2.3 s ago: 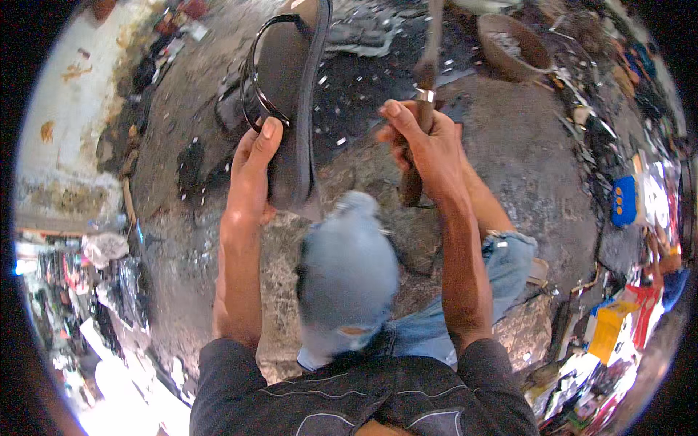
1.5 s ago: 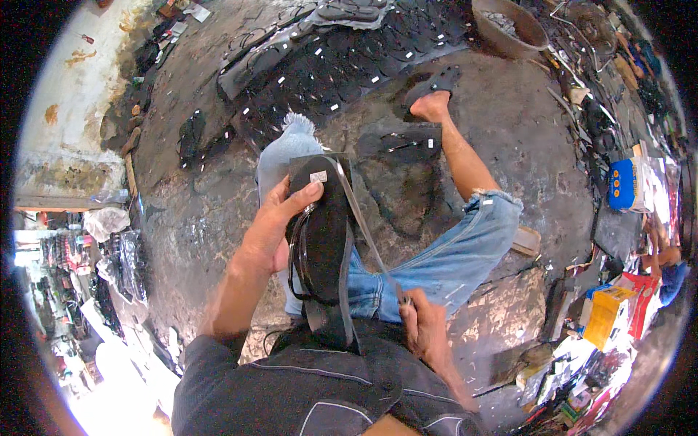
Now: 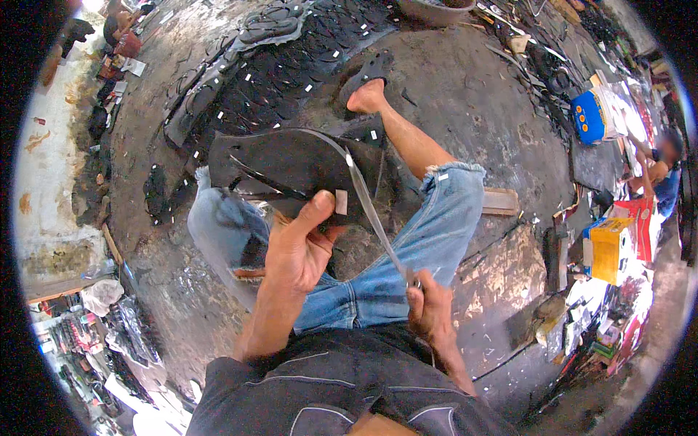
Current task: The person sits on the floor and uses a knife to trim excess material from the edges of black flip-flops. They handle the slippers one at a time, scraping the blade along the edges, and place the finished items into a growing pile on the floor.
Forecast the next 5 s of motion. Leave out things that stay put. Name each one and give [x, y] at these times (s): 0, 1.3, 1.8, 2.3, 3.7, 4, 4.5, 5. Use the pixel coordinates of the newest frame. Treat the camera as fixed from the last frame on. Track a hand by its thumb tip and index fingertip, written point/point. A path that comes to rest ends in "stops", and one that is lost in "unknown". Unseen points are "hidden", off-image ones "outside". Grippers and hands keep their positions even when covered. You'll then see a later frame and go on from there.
long knife with wooden handle: [384, 238] [262, 140] [321, 143] [341, 246] [374, 222] [355, 236] [520, 187] hidden
black flip-flop: [294, 177] [285, 229] [296, 249] [302, 294] [286, 187] [290, 206] [130, 189] [162, 188]
black flip-flop: [365, 133] [365, 133] [365, 133] [365, 133] [365, 133] [365, 133] [365, 133] [382, 112]
left hand: [318, 197]/[314, 175] [300, 276]/[301, 262] [266, 203]/[267, 189] [275, 231]/[284, 228] [314, 215]/[308, 191] [326, 251]/[314, 217] [148, 188]/[159, 180] [326, 166]/[329, 116]
right hand: [403, 286]/[410, 278] [295, 173]/[303, 178] [308, 205]/[306, 198] [380, 276]/[391, 271] [399, 266]/[408, 258] [382, 259]/[388, 255] [509, 214]/[499, 213] [475, 228]/[474, 231]

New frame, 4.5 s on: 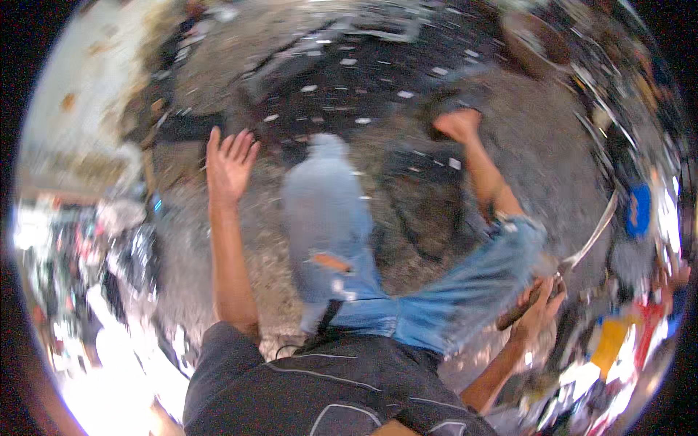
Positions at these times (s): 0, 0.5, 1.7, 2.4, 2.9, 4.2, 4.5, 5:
long knife with wooden handle: [569, 262] hidden [533, 286] [398, 203] [468, 101] [394, 221] [427, 213] [435, 276]
black flip-flop: [191, 126] [221, 137] stops
black flip-flop: [423, 166] [446, 157] [434, 176] [393, 213] [404, 211] [390, 264] [521, 164] [485, 228]
left hand: [217, 134]/[231, 131] [400, 177]/[419, 130] [374, 167]/[378, 153] [366, 234]/[369, 214] [379, 267]/[370, 223] [380, 244]/[373, 238] [370, 126]/[363, 104] [413, 206]/[412, 195]
right hand: [552, 283]/[542, 279] [512, 283]/[510, 286] [528, 294]/[536, 284] [414, 246]/[425, 246] [455, 130]/[447, 140] [415, 232]/[412, 238] [435, 196]/[419, 217] [436, 330]/[439, 325]

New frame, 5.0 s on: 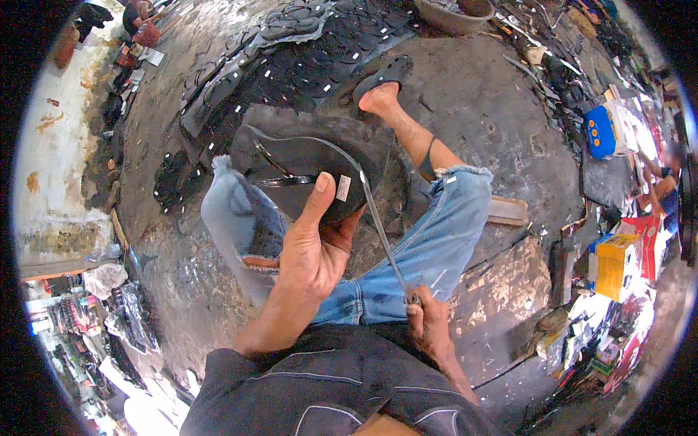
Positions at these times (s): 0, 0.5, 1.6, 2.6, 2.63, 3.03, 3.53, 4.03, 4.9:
long knife with wooden handle: [387, 249] [341, 209] [274, 113] [352, 268] [350, 263] [293, 203] [445, 124] [426, 254] [476, 153]
black flip-flop: [308, 169] [303, 203] [275, 223] [294, 280] [296, 280] [299, 274] [264, 157] [287, 171] [283, 212]
left hand: [321, 183]/[322, 175] [339, 247]/[325, 218] [317, 282]/[297, 262] [263, 223]/[283, 220] [267, 222]/[284, 219] [295, 224]/[301, 215] [281, 160]/[273, 139] [291, 174]/[301, 164] [309, 260]/[293, 226]
right hand: [403, 301]/[408, 296] [389, 258]/[398, 253] [280, 116]/[278, 150] [384, 305]/[393, 296] [384, 294]/[393, 287] [342, 211]/[353, 211] [431, 176]/[418, 180] [414, 279]/[412, 274] [458, 193]/[430, 199]

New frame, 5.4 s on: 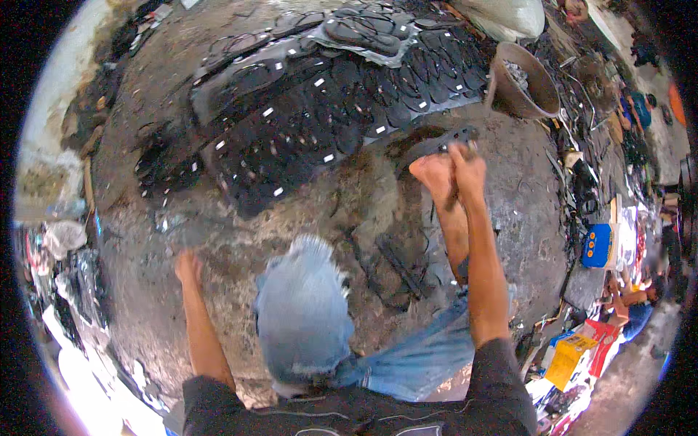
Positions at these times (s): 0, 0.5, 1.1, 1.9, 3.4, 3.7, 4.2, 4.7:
long knife with wooden handle: [471, 147] [416, 63] [457, 186] [433, 273] [389, 211] [387, 191] [408, 163] [577, 245]
black flip-flop: [360, 37] [361, 50] [373, 209] [393, 219] [395, 217] [393, 219] [418, 223] [502, 299]
black flip-flop: [373, 22] [379, 39] [428, 214] [427, 219] [426, 212] [424, 212] [455, 234] [459, 228]
left hand: [181, 252]/[186, 248] [240, 235]/[241, 229] [352, 234]/[338, 234] [390, 221]/[378, 226] [393, 220]/[388, 230] [391, 223]/[384, 230] [409, 233]/[396, 220] [467, 324]/[452, 262]
right hand: [453, 143]/[453, 147] [378, 74]/[390, 82] [439, 223]/[431, 219] [422, 317]/[427, 304] [389, 255]/[394, 240] [389, 242]/[396, 229] [391, 193]/[394, 189] [521, 255]/[511, 237]

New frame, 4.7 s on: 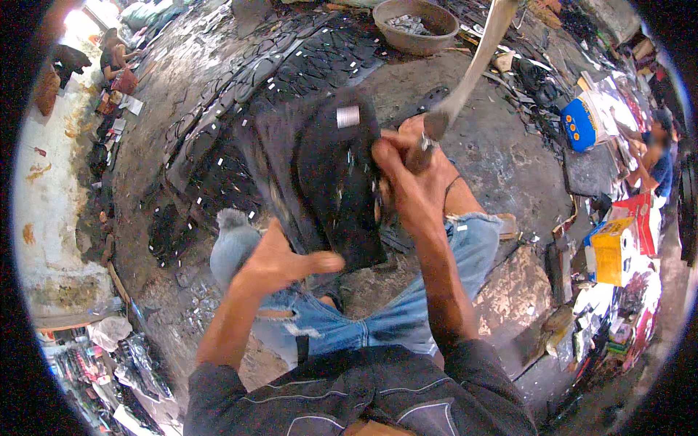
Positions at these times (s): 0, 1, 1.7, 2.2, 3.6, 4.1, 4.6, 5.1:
long knife with wooden handle: [449, 107] [366, 313] [322, 230] [457, 125] [350, 267] [291, 220] [348, 104] [357, 217]
black flip-flop: [327, 180] [308, 300] [311, 291] [307, 207] [316, 269] [309, 265] [309, 276] [299, 312]
black flip-flop: [386, 177] [383, 152] stops
left hand: [333, 220]/[317, 183] [280, 266]/[280, 255] [303, 280]/[299, 262] [358, 214]/[348, 180] [322, 284]/[317, 277] [322, 290]/[317, 277] [327, 327]/[324, 297] [281, 239]/[298, 233]
right hand: [375, 147]/[377, 141] [405, 358]/[409, 355] [369, 256]/[383, 261] [391, 159]/[398, 167] [394, 322]/[399, 313] [341, 249]/[343, 231] [349, 134]/[357, 130] [378, 271]/[367, 260]

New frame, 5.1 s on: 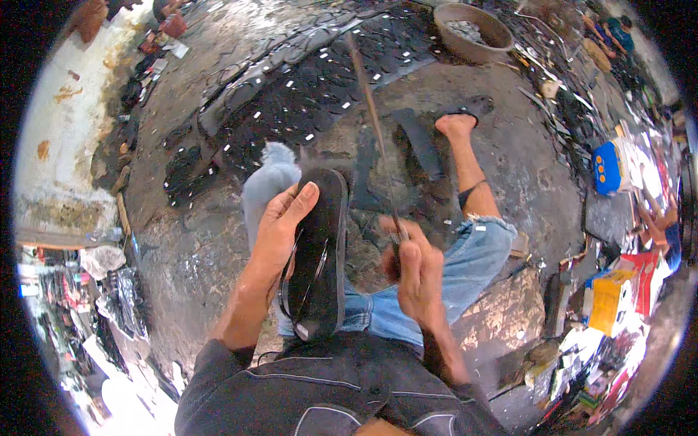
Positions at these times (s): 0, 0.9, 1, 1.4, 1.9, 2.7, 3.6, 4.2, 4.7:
long knife with wooden handle: [387, 185] [319, 193] [372, 191] [412, 213] [393, 206] [427, 138] [501, 215] [492, 243] [390, 270]
black flip-flop: [316, 253] [315, 249] [314, 238] [347, 160] [347, 186] [156, 158] [181, 172] stops
black flip-flop: [418, 143] [418, 143] [418, 143] [418, 143] [418, 143] [418, 143] [406, 213] [342, 156] [329, 204]
left hand: [311, 186]/[327, 187] [322, 210]/[330, 203] [330, 209]/[338, 190] [357, 161]/[356, 156] [342, 198]/[348, 185] [161, 164]/[171, 153] [394, 141]/[367, 77] [362, 192]/[363, 171] [345, 216]/[339, 208]
right hand: [395, 242]/[386, 231] [374, 200]/[384, 205] [390, 198]/[392, 207] [411, 250]/[417, 250] [419, 260]/[434, 258] [417, 167]/[434, 151] [437, 267]/[444, 252] [497, 238]/[484, 234] [403, 270]/[401, 265]

